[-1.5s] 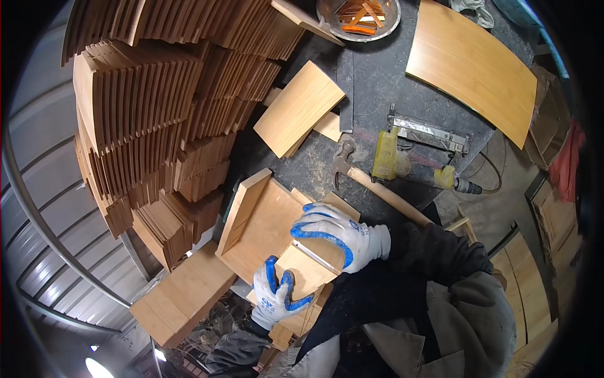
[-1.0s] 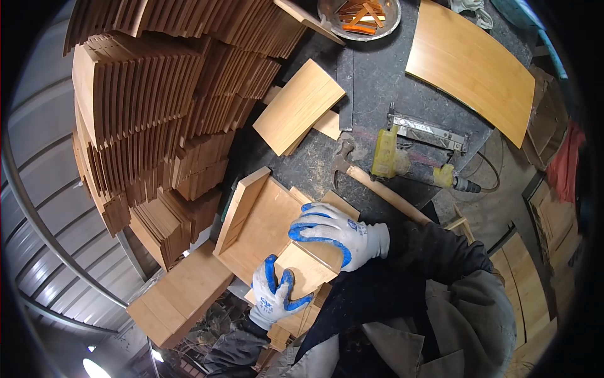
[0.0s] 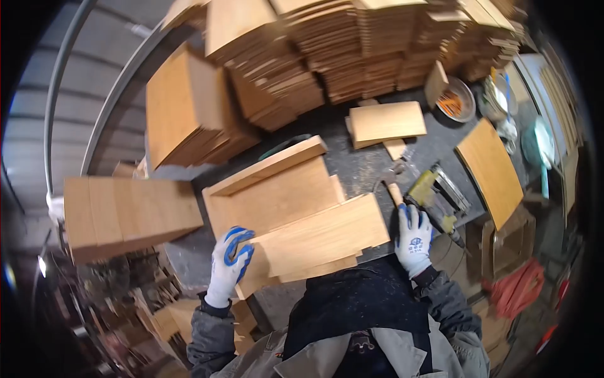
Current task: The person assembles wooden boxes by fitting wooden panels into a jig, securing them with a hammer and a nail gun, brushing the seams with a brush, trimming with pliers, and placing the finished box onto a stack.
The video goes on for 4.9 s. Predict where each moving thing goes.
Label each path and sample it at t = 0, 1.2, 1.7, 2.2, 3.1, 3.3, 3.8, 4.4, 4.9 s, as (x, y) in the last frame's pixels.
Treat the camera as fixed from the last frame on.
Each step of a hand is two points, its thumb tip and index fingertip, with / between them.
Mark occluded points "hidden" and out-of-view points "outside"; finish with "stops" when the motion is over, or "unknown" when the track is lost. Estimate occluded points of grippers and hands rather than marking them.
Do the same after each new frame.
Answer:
open wooden box: (313, 242) (208, 281) (199, 288) (209, 280) (287, 251) (290, 247) (268, 244) (303, 242) (295, 262)
wooden-handled claw hammer: (395, 195) (377, 223) (261, 251) (300, 236) (365, 217) (385, 201) (385, 207) stops
left hand: (247, 251)/(244, 233) (215, 257)/(216, 249) (216, 258)/(217, 250) (217, 258)/(218, 247) (220, 257)/(222, 239) (218, 256)/(222, 236) (218, 254)/(228, 238) (219, 244)/(243, 235) (280, 239)/(290, 183)
right hand: (401, 236)/(400, 209) (343, 269)/(348, 237) (265, 288)/(238, 259) (313, 280)/(288, 249) (385, 262)/(378, 226) (392, 235)/(397, 206) (351, 243)/(355, 207) (349, 241)/(361, 203) (423, 220)/(438, 192)

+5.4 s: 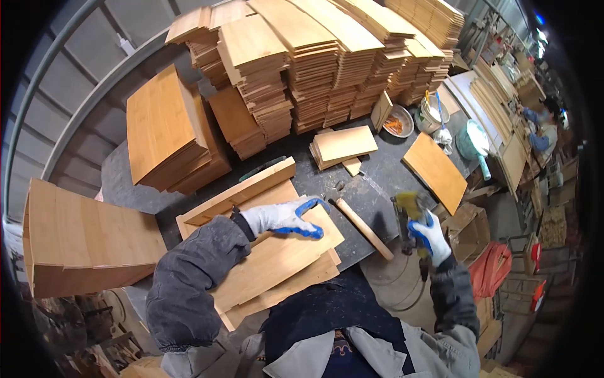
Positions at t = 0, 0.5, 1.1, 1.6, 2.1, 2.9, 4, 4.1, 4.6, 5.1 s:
open wooden box: (278, 260) (274, 267) (276, 269) (284, 273) (291, 265) (282, 267) (276, 266) (279, 269) (284, 275) (286, 278)
yellow-green pneumatic nail gun: (410, 219) (361, 228) (344, 219) (372, 214) (406, 229) (405, 241) (382, 237) (366, 234) (344, 218) (342, 218)
left hand: (319, 233)/(326, 210) (314, 235)/(317, 210) (315, 235)/(321, 208) (323, 247)/(320, 196) (342, 245)/(330, 203) (337, 244)/(333, 204) (311, 239)/(317, 204) (311, 240)/(318, 211) stops
right hand: (410, 225)/(409, 212) (359, 250)/(361, 226) (338, 243)/(343, 225) (365, 242)/(367, 219) (401, 248)/(399, 230) (403, 264)/(400, 240) (383, 268)/(377, 238) (364, 267)/(360, 242) (334, 245)/(341, 230) (334, 242)/(339, 226)

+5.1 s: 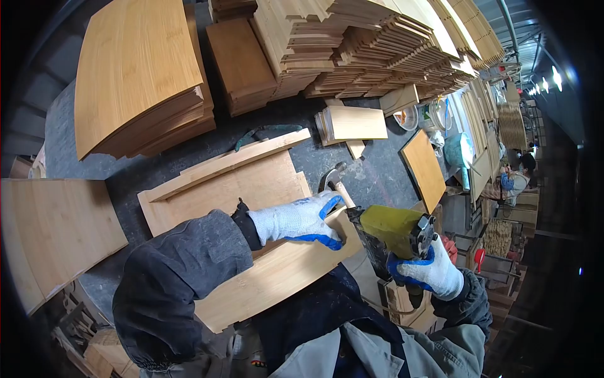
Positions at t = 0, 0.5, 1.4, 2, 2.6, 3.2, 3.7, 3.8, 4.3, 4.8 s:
open wooden box: (280, 272) (279, 271) (272, 270) (323, 252) stops
yellow-green pneumatic nail gun: (392, 234) (398, 247) (400, 262) (478, 261) (472, 271) (457, 226) (456, 222) (456, 221) (457, 223) (455, 227)
left hand: (338, 244)/(338, 205) (341, 244)/(337, 206) (342, 245)/(338, 205) (414, 286)/(439, 237) (406, 306)/(425, 271) (423, 125)/(418, 117) (407, 120)/(399, 115) (408, 121)/(399, 114) (404, 120)/(397, 112) (403, 118)/(399, 108)
right hand: (392, 266)/(387, 242) (398, 276)/(392, 246) (399, 293)/(399, 262) (468, 286)/(462, 263) (470, 288)/(458, 290) (457, 239)/(453, 225) (457, 232)/(452, 221) (457, 231)/(453, 221) (458, 233)/(454, 223) (456, 237)/(453, 228)

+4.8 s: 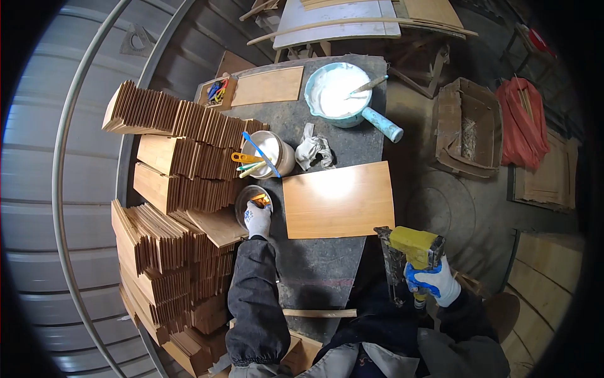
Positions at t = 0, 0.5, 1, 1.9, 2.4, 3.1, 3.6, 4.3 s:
open wooden box: (300, 356) (300, 356) (300, 356) (300, 356) (300, 356) (300, 356) (300, 356) (290, 372)
yellow-green pneumatic nail gun: (411, 251) (411, 256) (365, 295) outside outside (278, 376) outside outside
strip of nails: hidden hidden (267, 303) outside outside hidden hidden hidden
left hand: (266, 203)/(255, 202) (255, 201)/(254, 202) (261, 310)/(269, 307) outside outside outside outside/(254, 373) outside/(245, 350)
right hand: (412, 277)/(408, 254) (411, 282)/(409, 259) (388, 328)/(353, 299) outside outside outside outside outside

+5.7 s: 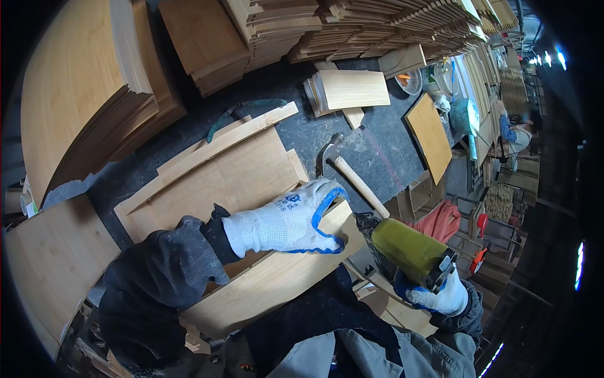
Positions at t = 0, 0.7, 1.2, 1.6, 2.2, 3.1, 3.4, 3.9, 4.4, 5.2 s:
open wooden box: (278, 274) (278, 274) (275, 274) (275, 275) (274, 272) (274, 271) (274, 270) (270, 262) (270, 266) (245, 246)
yellow-green pneumatic nail gun: (408, 251) (400, 255) (408, 264) (406, 262) (413, 267) (407, 276) (406, 280) (409, 277) (392, 285) (341, 273)
left hand: (337, 245)/(334, 197) (337, 248)/(332, 187) (339, 250)/(332, 187) (338, 249)/(330, 185) (341, 250)/(332, 188) (342, 248)/(332, 188) (343, 249)/(334, 191) (343, 248)/(345, 194) (175, 293)/(156, 248) (211, 323)/(180, 306)
right hand: (403, 297)/(399, 247) (402, 299)/(399, 245) (405, 305)/(401, 260) (404, 304)/(398, 258) (409, 308)/(407, 261) (402, 312)/(401, 272) (401, 316)/(403, 275) (402, 316)/(409, 278) (382, 311)/(391, 277) (342, 291)/(339, 268)

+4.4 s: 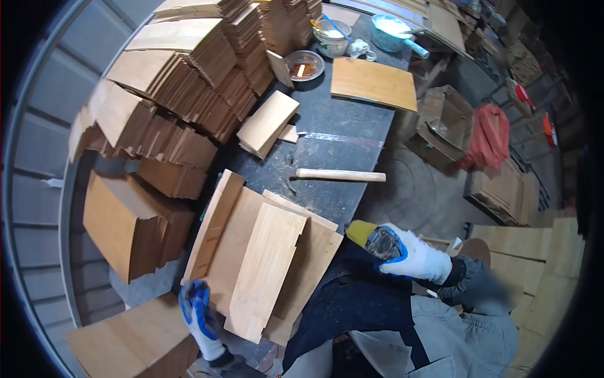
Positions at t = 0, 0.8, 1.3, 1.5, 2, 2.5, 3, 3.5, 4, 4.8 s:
open wooden box: (269, 272) (262, 269) (267, 253) (271, 253) (285, 256) (286, 243) (287, 245) (287, 246) (289, 249) (288, 253)
yellow-green pneumatic nail gun: (374, 239) (351, 253) (346, 259) (340, 267) (320, 337) (279, 350) (273, 346) (286, 347) (299, 348) (315, 348)
left hand: (198, 299)/(187, 281) (266, 337)/(240, 330) (276, 323)/(241, 318) (273, 330)/(225, 318) (269, 336)/(258, 302) (279, 329)/(262, 308) unknown
right hand: (378, 269)/(371, 231) (360, 269)/(346, 250) (361, 271)/(346, 250) (356, 277)/(338, 252) (335, 364)/(323, 330) (290, 375)/(281, 343) (286, 372)/(273, 340) (298, 372)/(288, 346) (312, 374)/(301, 347) (331, 370)/(313, 340)

